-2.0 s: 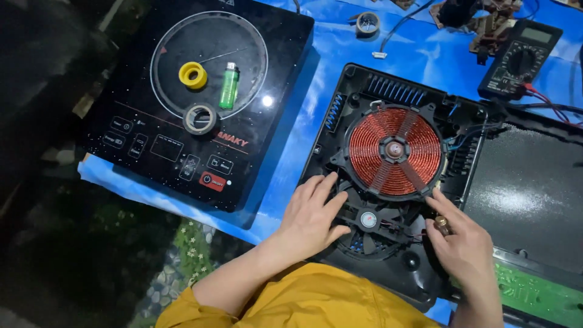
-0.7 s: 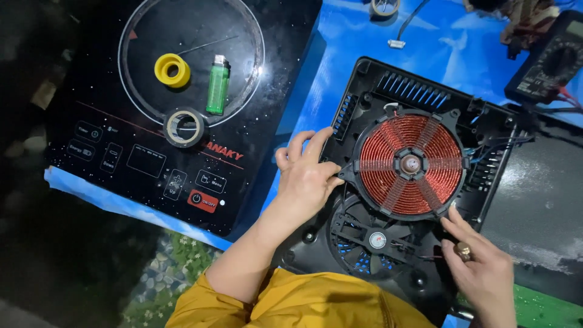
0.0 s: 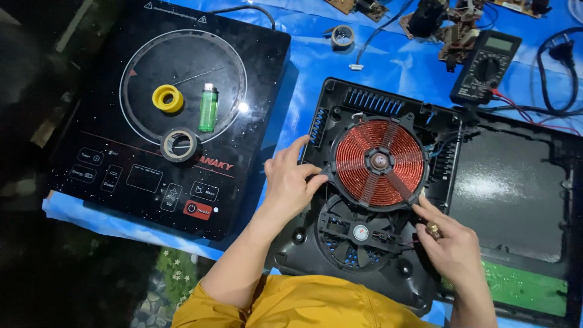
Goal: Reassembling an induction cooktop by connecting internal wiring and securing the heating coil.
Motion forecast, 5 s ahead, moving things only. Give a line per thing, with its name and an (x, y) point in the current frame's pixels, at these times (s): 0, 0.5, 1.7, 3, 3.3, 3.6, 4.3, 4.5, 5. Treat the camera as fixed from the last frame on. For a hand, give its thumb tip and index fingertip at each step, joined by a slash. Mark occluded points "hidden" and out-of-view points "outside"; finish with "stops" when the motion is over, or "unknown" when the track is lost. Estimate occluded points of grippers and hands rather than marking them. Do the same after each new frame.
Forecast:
screwdriver with clear amber handle and brass cap: (432, 231) (469, 238) (503, 268) (502, 275) (507, 279) (500, 273) (505, 282) (479, 281) (474, 281)
left hand: (326, 177)/(320, 174) (317, 192)/(315, 167) (312, 218)/(310, 201) (363, 248)/(370, 219) (361, 247)/(367, 221) (362, 246)/(369, 220) (311, 238)/(308, 208) (316, 230)/(315, 205) (317, 228)/(325, 211)
right hand: (420, 227)/(415, 208) (449, 235)/(442, 213) (484, 252)/(496, 257) (509, 267)/(484, 265) (511, 270)/(490, 267) (503, 266)/(484, 264) (516, 269)/(500, 278) (481, 277)/(470, 277) (477, 279)/(468, 276)

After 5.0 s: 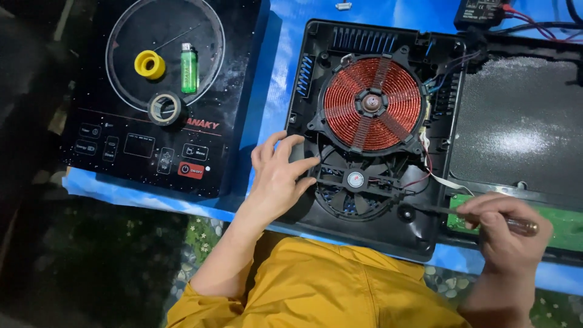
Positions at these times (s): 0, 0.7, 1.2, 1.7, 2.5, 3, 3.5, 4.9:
screwdriver with clear amber handle and brass cap: (478, 217) (468, 225) (462, 229) (452, 224) (439, 215) stops
left hand: (311, 180)/(316, 161) (313, 180)/(318, 164) (387, 206)/(393, 190) (421, 222)/(413, 209) (434, 226)/(417, 208) (431, 236)/(422, 214) (433, 242)/(423, 214) (430, 232)/(437, 207)
right hand: (482, 214)/(472, 212) (470, 216)/(462, 222) (443, 221)/(440, 225) (421, 222)/(422, 216) (434, 237)/(452, 213) (438, 236)/(451, 218) (434, 227)/(467, 227) (445, 224)/(452, 222)

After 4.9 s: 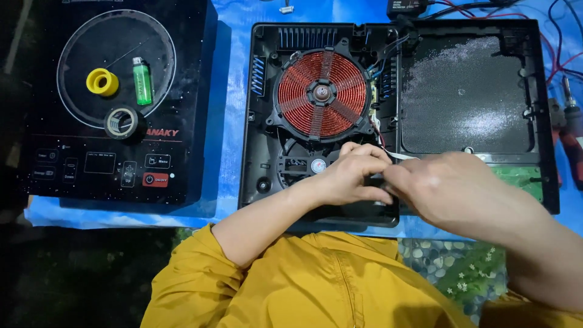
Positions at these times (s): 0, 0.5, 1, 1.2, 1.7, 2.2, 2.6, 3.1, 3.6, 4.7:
left hand: (389, 204)/(392, 180) (385, 201)/(387, 196) (388, 205)/(389, 199) (387, 209)/(393, 197) (388, 201)/(395, 191) (388, 204)/(390, 197) (386, 202)/(385, 194) (387, 204)/(394, 192) (387, 210)/(391, 188) (392, 199)/(383, 185)
right hand: (397, 192)/(404, 189) (413, 194)/(386, 196) (394, 211)/(373, 180) (399, 200)/(394, 199) (397, 199)/(369, 197) (380, 210)/(365, 177) (380, 209)/(372, 175) (387, 192)/(384, 180) (393, 195)/(400, 200) (391, 203)/(389, 188)

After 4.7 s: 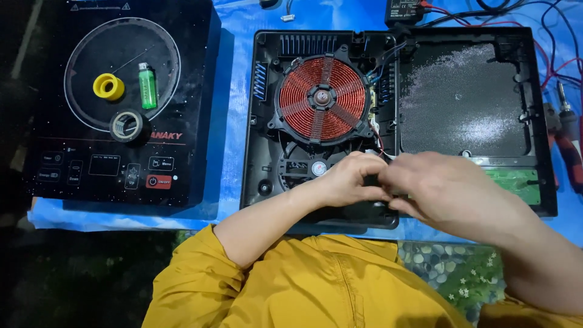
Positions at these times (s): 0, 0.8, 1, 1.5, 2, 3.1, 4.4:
screwdriver with clear amber handle and brass cap: (388, 190) (391, 194) (391, 195) (387, 190) hidden (392, 195) (424, 204)
left hand: (391, 199)/(382, 186) (387, 202)/(390, 197) (394, 202)/(381, 188) (390, 204)/(385, 186) (391, 205)/(402, 180) (388, 202)/(383, 188) (366, 196)/(364, 191)
right hand: (391, 203)/(388, 189) (399, 199)/(397, 200) (390, 215)/(390, 195) (388, 204)/(395, 194) (397, 198)/(405, 201) (391, 210)/(378, 185) (434, 198)/(440, 195)

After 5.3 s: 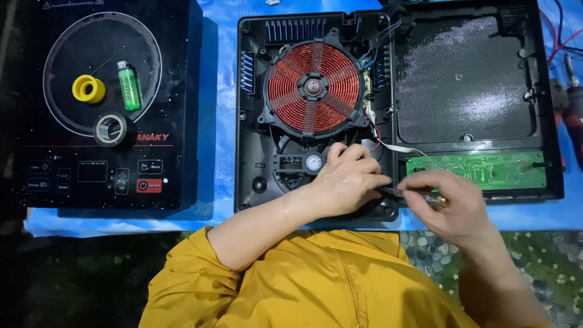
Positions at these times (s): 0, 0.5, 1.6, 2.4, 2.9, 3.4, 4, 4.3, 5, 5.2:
screwdriver with clear amber handle and brass cap: (417, 198) (401, 177) (389, 182) (409, 188) (411, 192) (409, 194) (399, 188) (406, 181) (396, 227) (438, 193)
left hand: (378, 197)/(388, 180) (385, 191)/(384, 182) (391, 204)/(376, 186) (377, 182)/(394, 173) (373, 192)/(382, 184) (371, 180)/(365, 184) (370, 195)/(379, 181) (365, 173)/(372, 163) (364, 171)/(369, 165) (367, 178)/(372, 176)
right hand: (405, 193)/(403, 184) (388, 187)/(383, 165) (384, 198)/(386, 185) (425, 195)/(415, 188) (417, 200)/(413, 189) (412, 204)/(409, 194) (390, 200)/(382, 179) (378, 190)/(382, 180) (385, 227)/(387, 223) (411, 196)/(416, 189)

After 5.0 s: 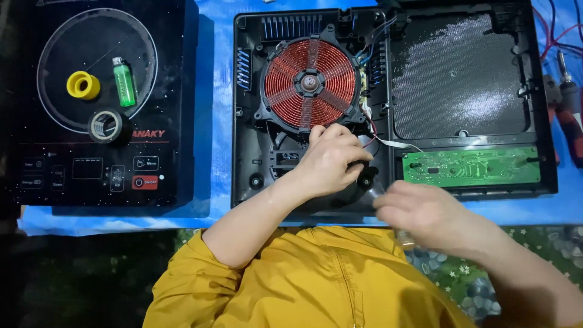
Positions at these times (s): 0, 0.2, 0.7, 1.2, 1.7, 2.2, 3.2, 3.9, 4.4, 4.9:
screwdriver with clear amber handle and brass cap: (394, 221) (434, 187) (414, 201) (390, 187) (420, 184) (409, 192) (396, 176) (392, 183) (387, 184) (383, 180)
left hand: (361, 166)/(366, 160) (364, 173)/(369, 171) (365, 180)/(361, 177) (369, 176)/(359, 177) (368, 180)/(362, 177) (367, 182)/(361, 177) (371, 182)/(372, 177) (374, 189)/(367, 175) (375, 188)/(372, 175) (376, 189)/(375, 178)
right hand: (382, 221)/(385, 217) (408, 191)/(412, 183) (387, 196)/(395, 198) (365, 181)/(372, 183) (403, 176)/(412, 180) (381, 190)/(389, 187) (378, 188)/(373, 172) (372, 186)/(370, 182) (382, 197)/(372, 175) (389, 178)/(401, 183)

